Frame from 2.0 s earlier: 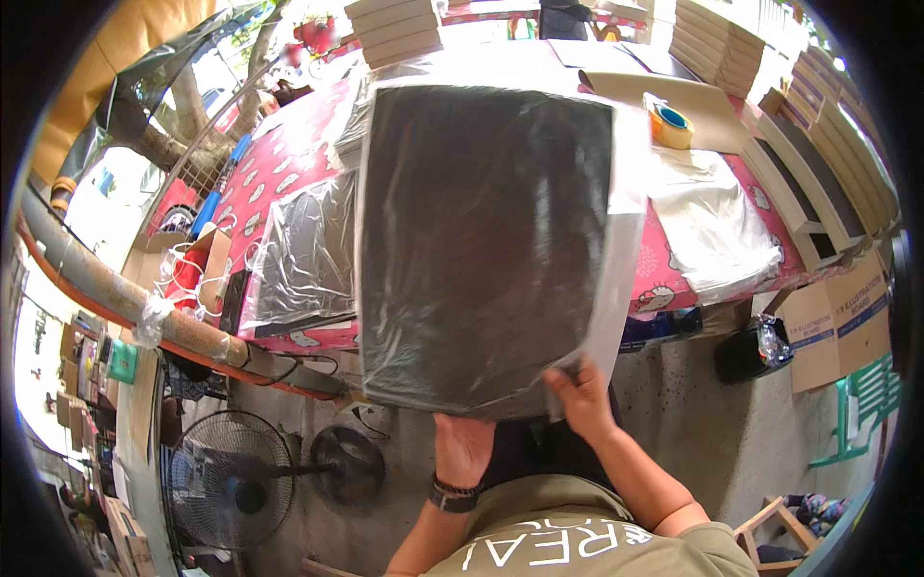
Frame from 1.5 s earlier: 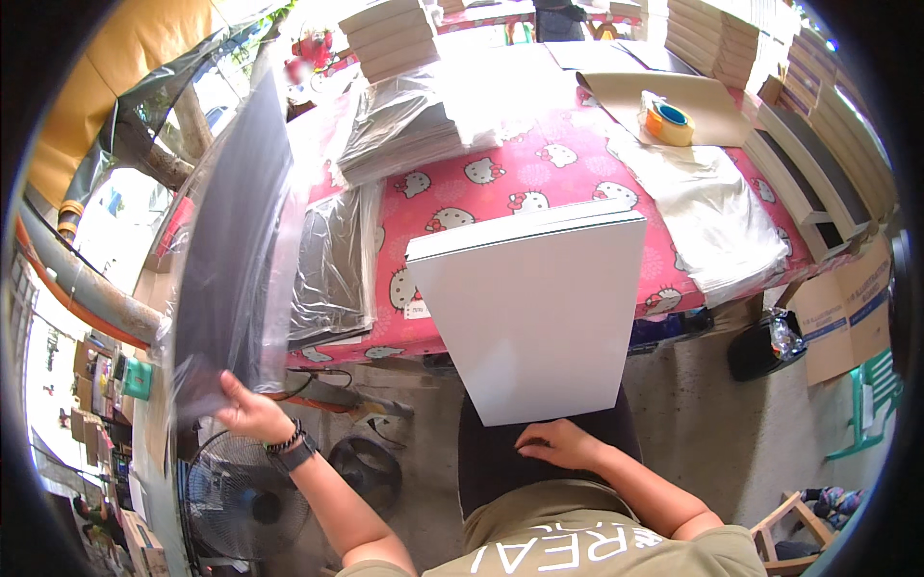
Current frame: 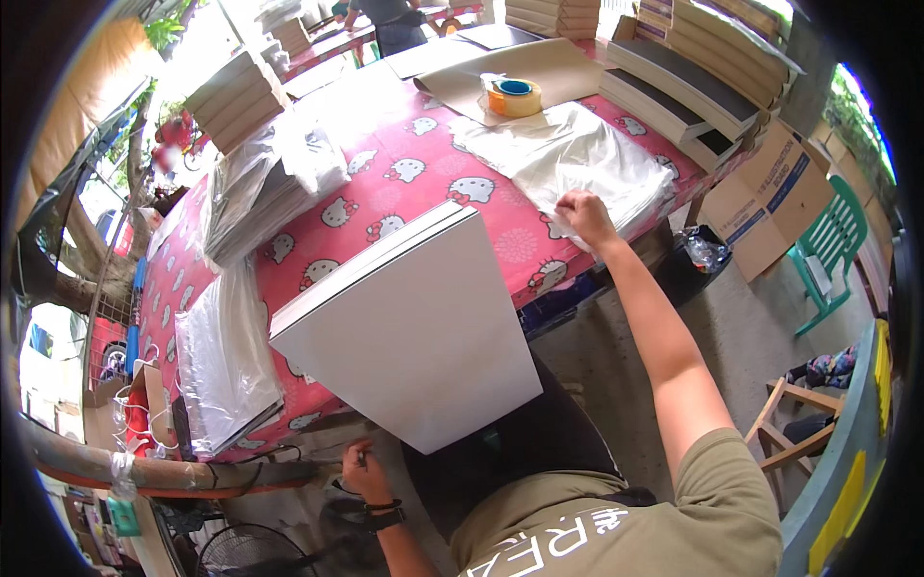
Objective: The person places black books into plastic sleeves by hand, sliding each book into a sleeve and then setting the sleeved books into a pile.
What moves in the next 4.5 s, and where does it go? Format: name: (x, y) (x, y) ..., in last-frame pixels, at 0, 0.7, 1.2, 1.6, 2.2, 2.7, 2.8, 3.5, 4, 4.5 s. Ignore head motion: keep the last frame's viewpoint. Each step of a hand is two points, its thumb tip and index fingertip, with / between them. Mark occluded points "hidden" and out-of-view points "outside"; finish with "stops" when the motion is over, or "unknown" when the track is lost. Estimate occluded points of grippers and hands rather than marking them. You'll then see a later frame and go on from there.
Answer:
clear plastic sleeve: (577, 166) (583, 169) (573, 169) (569, 323) (547, 386) (538, 364) (498, 387) (477, 479) (515, 423) (462, 400)
left hand: (367, 451)/(368, 444) (388, 445)/(386, 437) (372, 449)/(370, 442) (450, 448)/(431, 421) (453, 409)/(454, 410) (411, 424)/(439, 411) (401, 446)/(432, 439) (350, 461)/(380, 449) (388, 508)/(419, 484) (360, 485)/(391, 450)
right hand: (559, 209)/(560, 200) (571, 192)/(571, 191) (567, 177)/(563, 170) (521, 453)/(512, 456) (477, 413)/(477, 403) (472, 400)/(473, 396) (494, 379)/(485, 390) (539, 498)/(526, 490) (603, 342)/(554, 331) (594, 340)/(549, 333)

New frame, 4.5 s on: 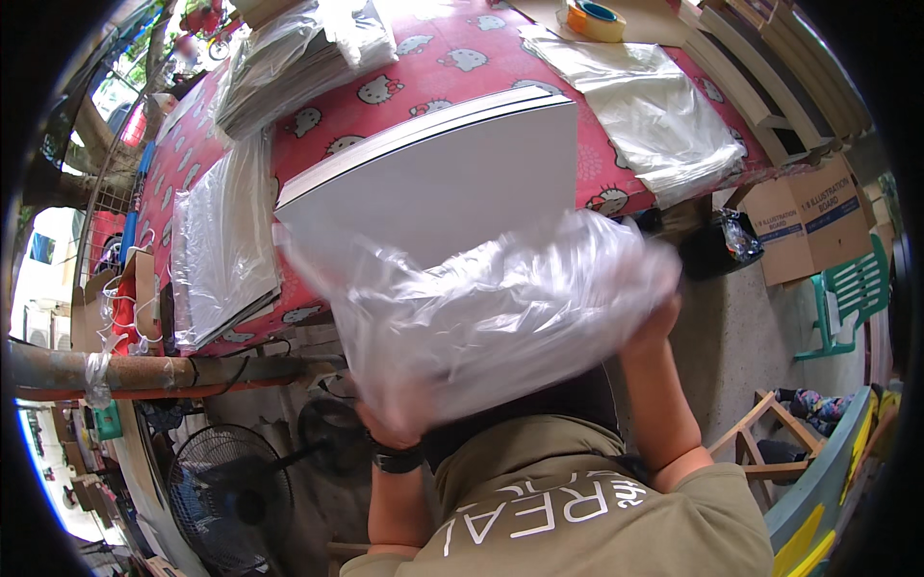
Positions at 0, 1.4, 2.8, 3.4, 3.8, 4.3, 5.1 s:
black and white board: (445, 209) (479, 331) (416, 297) (403, 192) (196, 226) (235, 264) (237, 225)
clear plastic sleeve: (498, 317) (480, 342) (417, 297) (410, 193) (199, 226) (239, 263) (237, 225)
left hand: (356, 398)/(399, 361) (353, 339)/(354, 333) (398, 358)/(391, 345) (380, 390)/(382, 336) (226, 363)/(240, 343) (227, 342)/(229, 337) (224, 305)/(225, 290)
right hand: (660, 288)/(614, 265) (623, 268)/(594, 245) (542, 327)/(539, 314) (497, 307)/(492, 281) (452, 384)/(443, 366) (516, 348)/(511, 342) (516, 355)/(512, 346)

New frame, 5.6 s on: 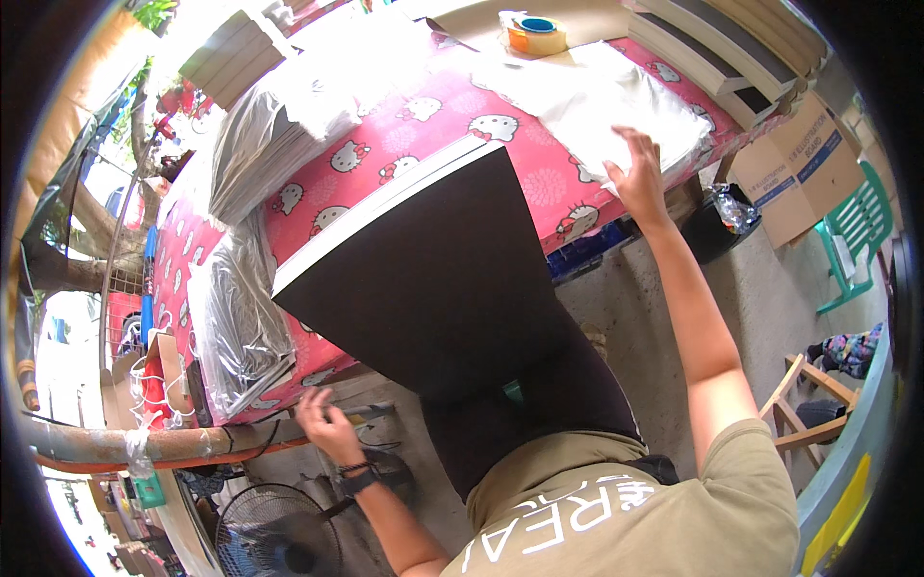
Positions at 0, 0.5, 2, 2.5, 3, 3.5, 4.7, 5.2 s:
clear plastic sleeve: hidden (606, 113) (587, 343) (551, 318) (533, 354) (640, 275) (488, 407) (521, 359)
clear plastic sleeve: hidden hidden (599, 335) (571, 309) (534, 364) (393, 442) hidden (421, 377)
left hand: (330, 409)/(327, 394) (369, 413)/(367, 399) (499, 370)/(503, 366) (490, 361)/(486, 351) (434, 374)/(459, 366) (300, 489)/(292, 480) (354, 466)/(381, 430) (377, 472)/(410, 444)
right hand: (606, 157)/(617, 126) (589, 68)/(609, 33) (495, 361)/(502, 353) (492, 343)/(501, 339) (495, 330)/(500, 333) (726, 196)/(712, 196) (594, 325)/(583, 323) (610, 262)/(564, 258)

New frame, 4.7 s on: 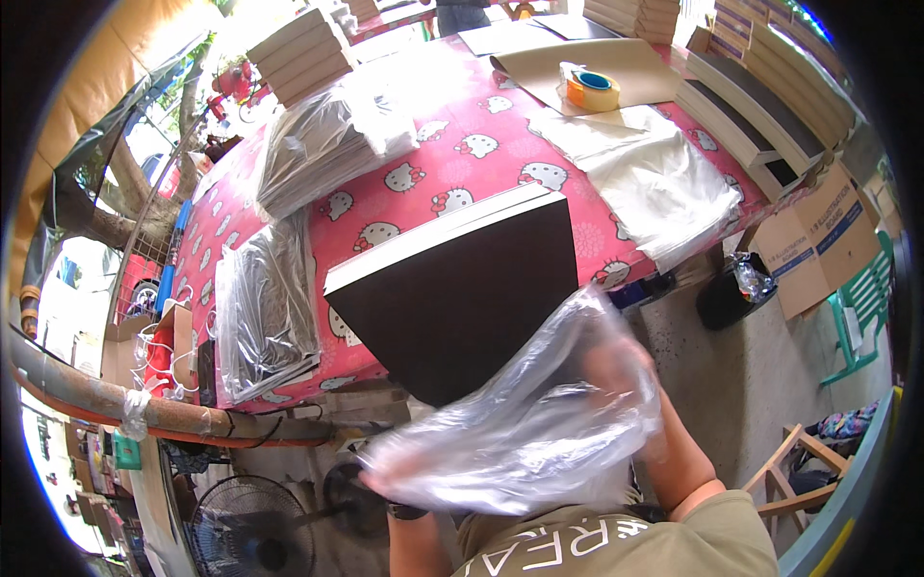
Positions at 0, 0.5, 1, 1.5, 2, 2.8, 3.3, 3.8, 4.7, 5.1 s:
black and white board: (462, 303) (462, 303) (462, 303) (466, 327) (479, 355) (546, 482) (540, 508) stops
clear plastic sleeve: (527, 426) (557, 390) (571, 423) (448, 295) (470, 344) (553, 483) (554, 513) (556, 505) stops
clear plastic sleeve: hidden (444, 399) (430, 429) (427, 421) (429, 434) (409, 420) (373, 434) (380, 402) (402, 393) (396, 383)
left hand: (370, 471)/(404, 442) (384, 484)/(424, 461) (405, 472)/(447, 451) (337, 330)/(304, 307) (317, 378)/(312, 363) (443, 434)/(432, 432) (281, 412)/(281, 393) (443, 371)/(466, 315) (466, 351)/(474, 335) (480, 366)/(454, 376)
right hand: (616, 370)/(606, 368) (638, 316)/(598, 307) (658, 364)/(626, 355) (584, 251)/(568, 213) (615, 267)/(609, 273) (581, 364)/(582, 361) (583, 474)/(547, 468) (467, 386)/(465, 367) (499, 323)/(498, 329) (499, 337)/(498, 333)

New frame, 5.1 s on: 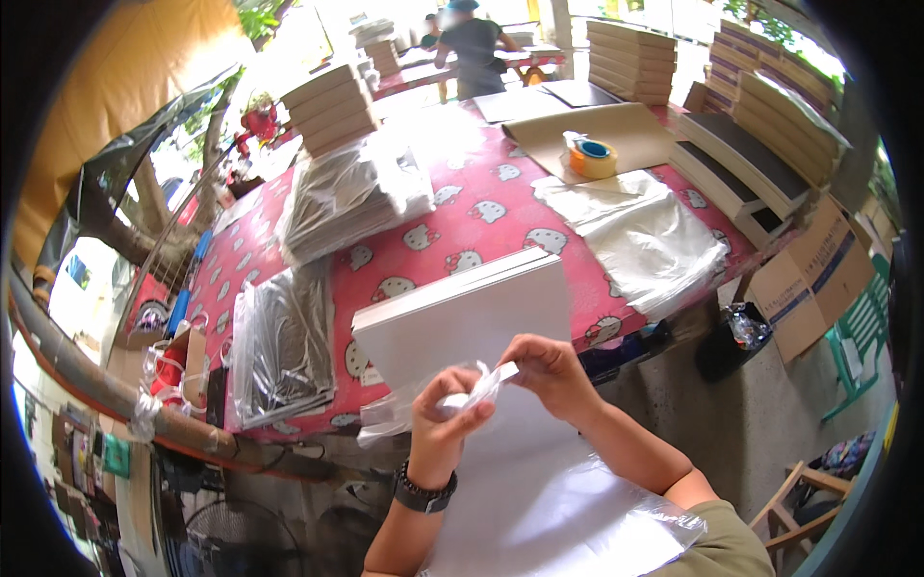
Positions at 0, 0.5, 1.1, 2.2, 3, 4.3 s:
black and white board: (474, 332) (474, 332) (474, 332) (474, 332) (474, 332) (479, 397)
clear plastic sleeve: (411, 408) (405, 415) (459, 419) (484, 447) (527, 414) (485, 417)
left hand: (485, 396)/(462, 404) (465, 395)/(477, 411) (465, 405)/(461, 409) (490, 459)/(495, 459) (398, 491)/(419, 476) (347, 409)/(354, 410)
right hand: (502, 373)/(502, 370) (498, 386)/(506, 389) (536, 390)/(526, 389) (495, 438)/(501, 429) (634, 327)/(587, 338) (601, 317)/(605, 327)

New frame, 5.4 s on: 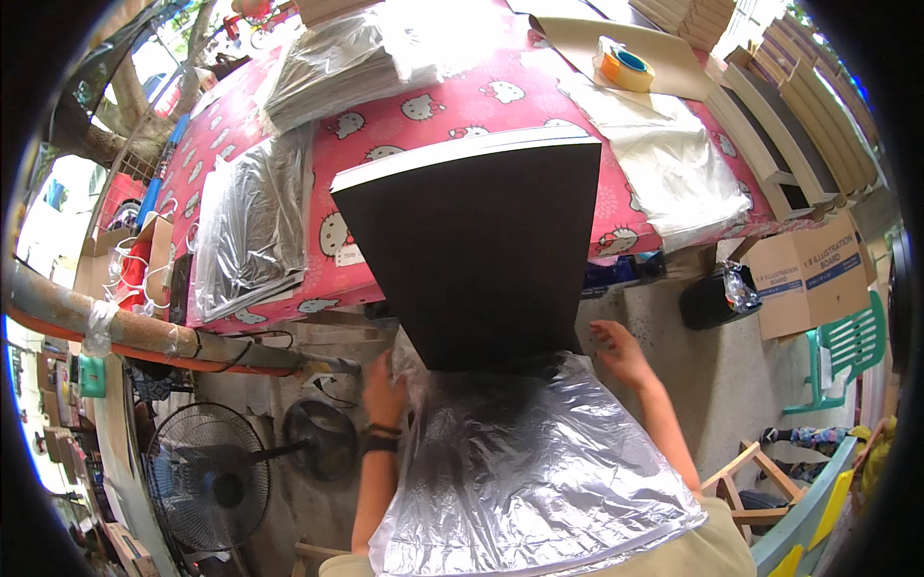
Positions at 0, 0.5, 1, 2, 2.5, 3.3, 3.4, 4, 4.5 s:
black and white board: (531, 476) (510, 483) (200, 300) (164, 271) hidden hidden hidden hidden hidden
clear plastic sleeve: (531, 476) (510, 483) (201, 299) (164, 271) hidden hidden hidden hidden hidden
black and white board: (531, 464) (526, 460) (281, 237) (201, 236) (201, 230) (242, 223) (248, 217) (234, 224) (236, 238)
clear plastic sleeve: (531, 464) (526, 460) (284, 235) (201, 236) (201, 230) (242, 223) (248, 217) (234, 224) (236, 238)
clear plastic sleeve: (407, 368) (407, 368) (407, 368) (407, 368) (502, 349) (584, 327) (569, 329) (401, 309) (409, 313)
left hand: (402, 380)/(391, 354) (435, 392)/(444, 379) (273, 374)/(290, 355) (363, 389)/(354, 378) (419, 323)/(394, 282) (249, 283)/(222, 297) (237, 272)/(209, 280) (218, 279)/(210, 296) (230, 306)/(222, 319)
right hand: (598, 357)/(592, 327) (568, 371)/(560, 360) (430, 297)/(421, 270) (289, 281)/(297, 250) (431, 340)/(431, 333) (537, 342)/(535, 329) (502, 346)/(496, 327) (315, 287)/(324, 238) (324, 304)/(328, 274)

